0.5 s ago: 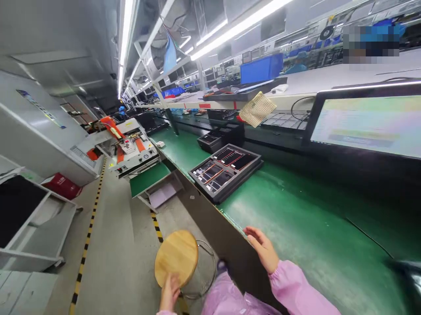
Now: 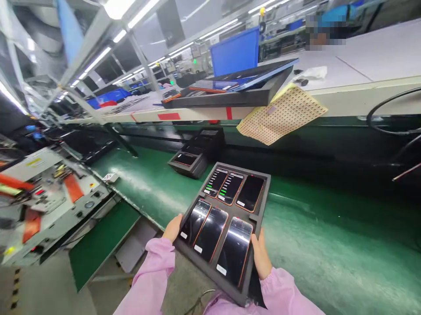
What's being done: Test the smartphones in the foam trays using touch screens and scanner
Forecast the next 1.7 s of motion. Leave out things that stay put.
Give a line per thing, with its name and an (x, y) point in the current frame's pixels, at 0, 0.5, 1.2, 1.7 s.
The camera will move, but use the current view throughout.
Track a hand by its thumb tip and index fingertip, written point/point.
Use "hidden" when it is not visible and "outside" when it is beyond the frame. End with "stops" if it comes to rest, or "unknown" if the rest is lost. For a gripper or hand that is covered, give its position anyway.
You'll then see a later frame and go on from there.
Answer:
foam tray of six orange-edged smartphones: (222, 223) (214, 210) (302, 252) (335, 264)
left hand: (180, 216)/(184, 217) (187, 201)/(188, 205) (252, 232)/(248, 235) (274, 247)/(272, 244)
right hand: (253, 235)/(260, 228) (241, 219)/(250, 213) (365, 280)/(355, 257) outside

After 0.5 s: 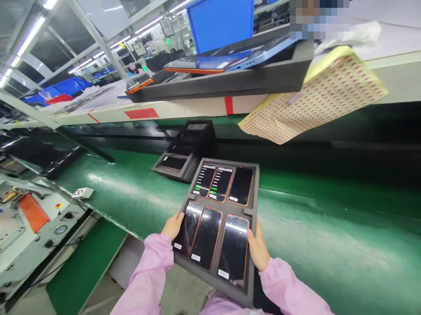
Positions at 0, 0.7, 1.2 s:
foam tray of six orange-edged smartphones: (216, 220) (324, 260) (357, 266)
left hand: (182, 213)/(185, 216) (265, 245)/(258, 245) (293, 260)/(288, 253)
right hand: (248, 227)/(255, 216) (393, 282)/(373, 253) outside

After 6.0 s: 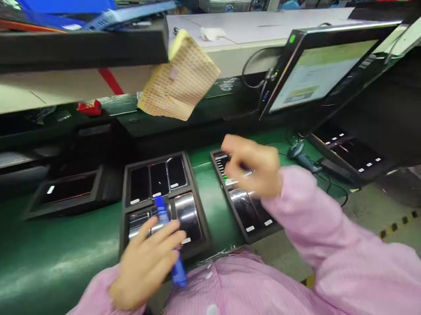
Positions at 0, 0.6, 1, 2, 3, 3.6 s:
blue pen: (170, 241) (319, 217) (298, 221) (290, 209) (249, 182) (257, 179)
left hand: (195, 253)/(203, 258) (237, 234)/(230, 220) (233, 228)/(232, 217) (291, 228)/(287, 242) (226, 231)/(228, 236) (226, 230)/(227, 236)
right hand: (234, 160)/(226, 145) (299, 208)/(291, 211) (281, 215)/(288, 224) (289, 217)/(287, 214) (241, 179)/(242, 184) (248, 176)/(247, 179)

